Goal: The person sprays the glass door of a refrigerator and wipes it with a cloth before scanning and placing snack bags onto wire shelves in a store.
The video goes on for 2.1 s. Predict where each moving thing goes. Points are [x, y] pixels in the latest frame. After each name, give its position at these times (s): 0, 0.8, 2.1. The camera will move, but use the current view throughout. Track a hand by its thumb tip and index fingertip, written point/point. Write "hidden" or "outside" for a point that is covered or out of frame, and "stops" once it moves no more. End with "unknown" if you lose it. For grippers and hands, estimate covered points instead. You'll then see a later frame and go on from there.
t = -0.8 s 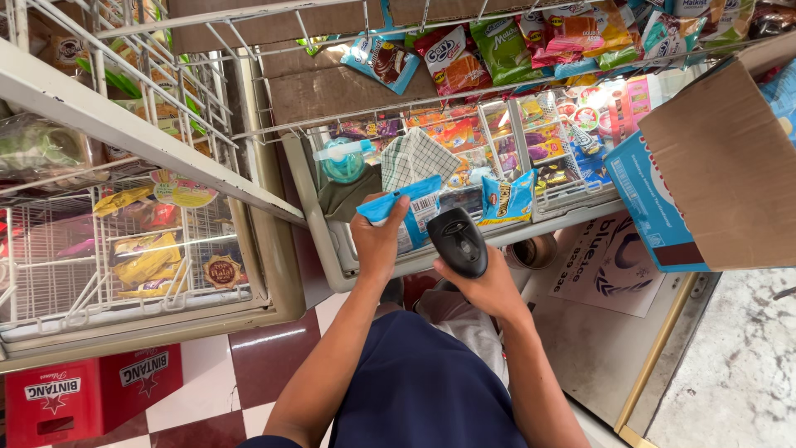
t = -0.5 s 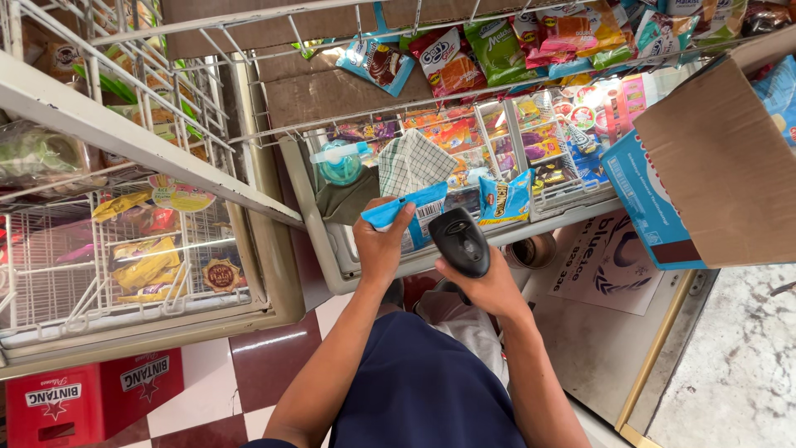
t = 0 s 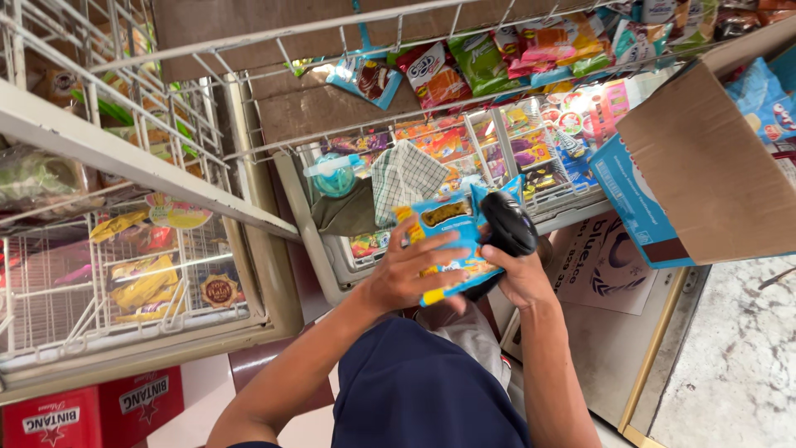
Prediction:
blue and yellow Crunchy snack bag: [445, 244] [480, 219] hidden
black handheld barcode scanner: [507, 227] [548, 228] hidden
left hand: [462, 306]/[461, 277] [457, 223]/[460, 202] unknown
right hand: [487, 246]/[486, 225] [502, 242]/[521, 220] unknown

